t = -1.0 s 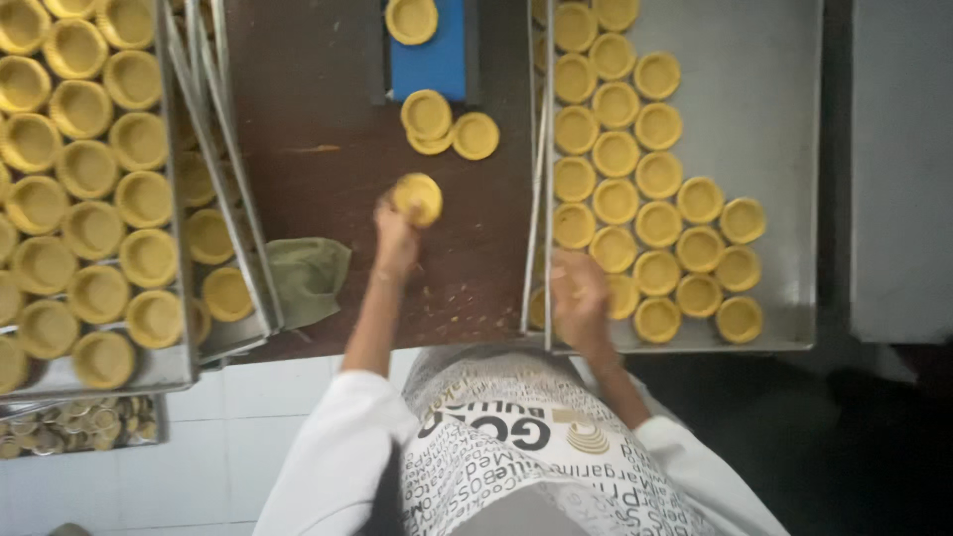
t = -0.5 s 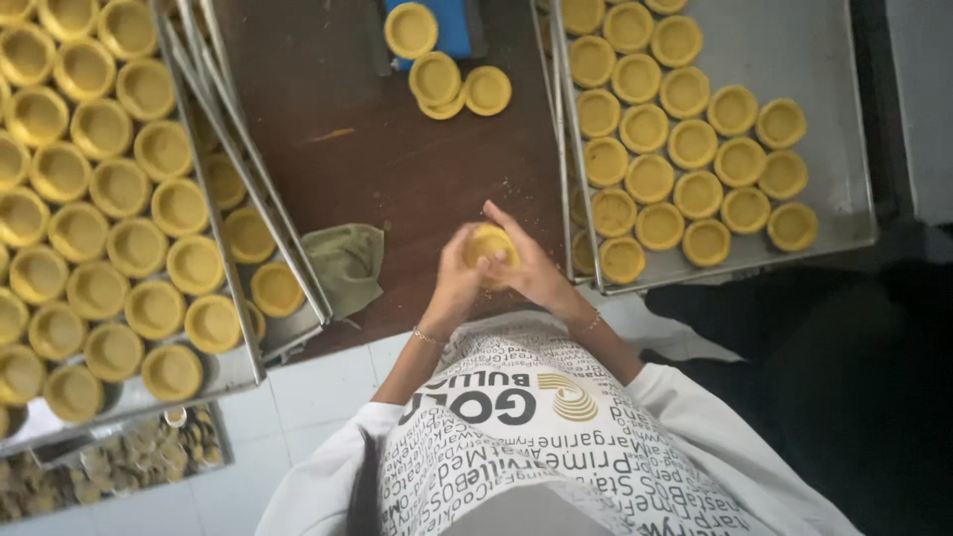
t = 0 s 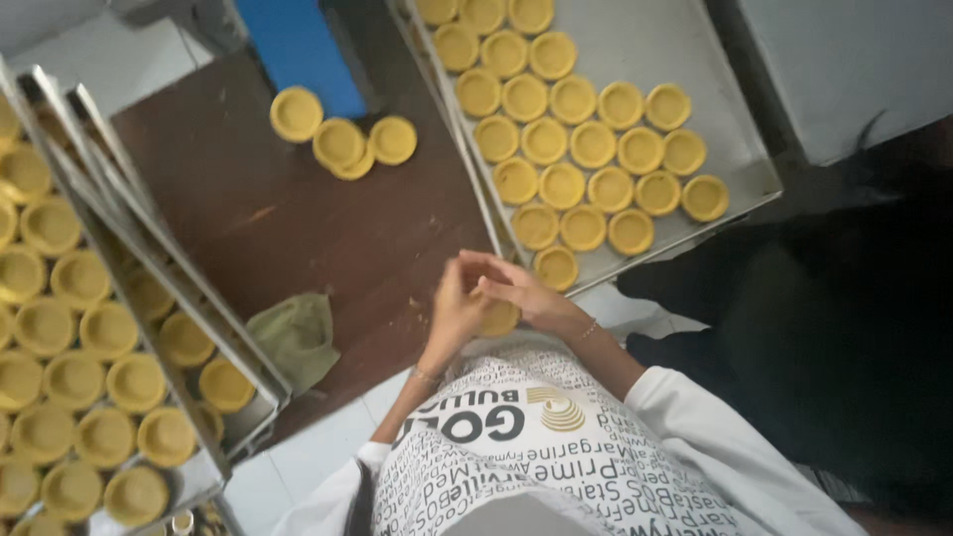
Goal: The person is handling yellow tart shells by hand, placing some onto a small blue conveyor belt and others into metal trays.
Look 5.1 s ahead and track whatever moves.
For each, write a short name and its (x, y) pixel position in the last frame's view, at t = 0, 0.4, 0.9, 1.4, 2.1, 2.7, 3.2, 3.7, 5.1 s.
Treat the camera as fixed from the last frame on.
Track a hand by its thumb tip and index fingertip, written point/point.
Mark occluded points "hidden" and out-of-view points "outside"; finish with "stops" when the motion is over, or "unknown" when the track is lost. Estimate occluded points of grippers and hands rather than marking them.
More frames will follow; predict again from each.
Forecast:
yellow tart shell: (496, 314) (586, 99) (609, 48) (604, 58) stops
yellow tart shell: (351, 159) (351, 159) (351, 159) (386, 220) (457, 339) (550, 248) (581, 2) stops
yellow tart shell: (338, 143) (338, 143) (338, 143) (374, 196) (426, 242) (426, 242) (430, 253) (472, 217) outside
yellow tart shell: (296, 113) (296, 113) (296, 113) (296, 113) (296, 113) (296, 113) (296, 113) (296, 113) (320, 184)
left hand: (496, 284)/(483, 260) (411, 234)/(395, 226) (381, 216)/(364, 217) (395, 218)/(374, 220) (489, 319)/(480, 293) (526, 244)/(509, 229) (426, 259)/(405, 252) (492, 226)/(465, 200) (309, 192)/(283, 203)
right hand: (472, 280)/(462, 250) (605, 66)/(596, 71) (588, 67)/(595, 53) (548, 189)/(548, 166) (432, 320)/(422, 262) (518, 219)/(488, 208) outside (464, 253)/(468, 180) outside

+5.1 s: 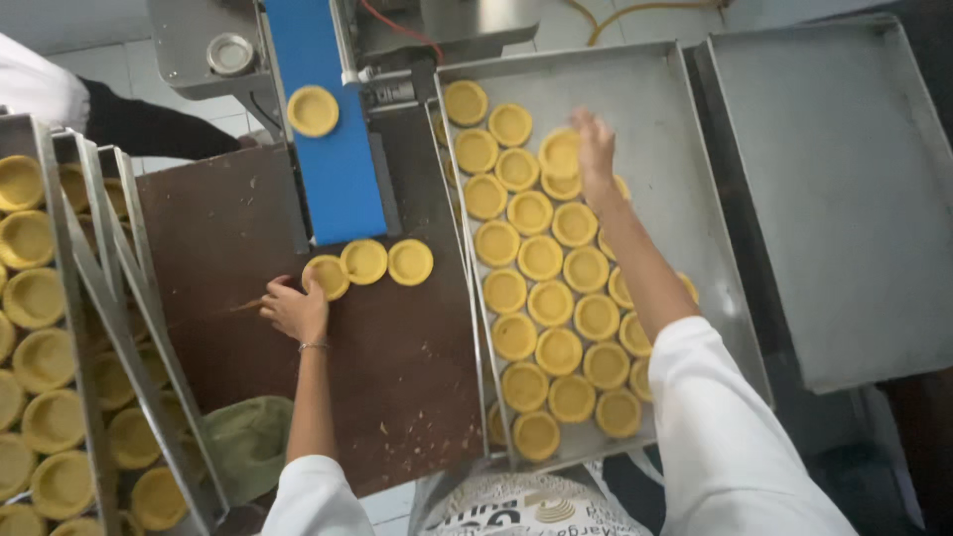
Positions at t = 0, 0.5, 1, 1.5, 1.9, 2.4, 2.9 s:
yellow tart shell: (561, 152) (555, 132) (560, 141) stops
yellow tart shell: (326, 277) (356, 347) (487, 475) (505, 506) (613, 195) (597, 153) (597, 153)
left hand: (315, 277)/(285, 283) (359, 344)/(354, 343) (506, 451)/(502, 398) (510, 479)/(517, 445) (404, 356)/(403, 340) (415, 359)/(412, 345) (407, 402)/(403, 379)
right hand: (581, 106)/(576, 112) (516, 170)/(528, 140) (457, 421)/(479, 349) (478, 454)/(470, 396) (627, 167)/(622, 165) (624, 158)/(619, 139) (552, 427)/(546, 397)

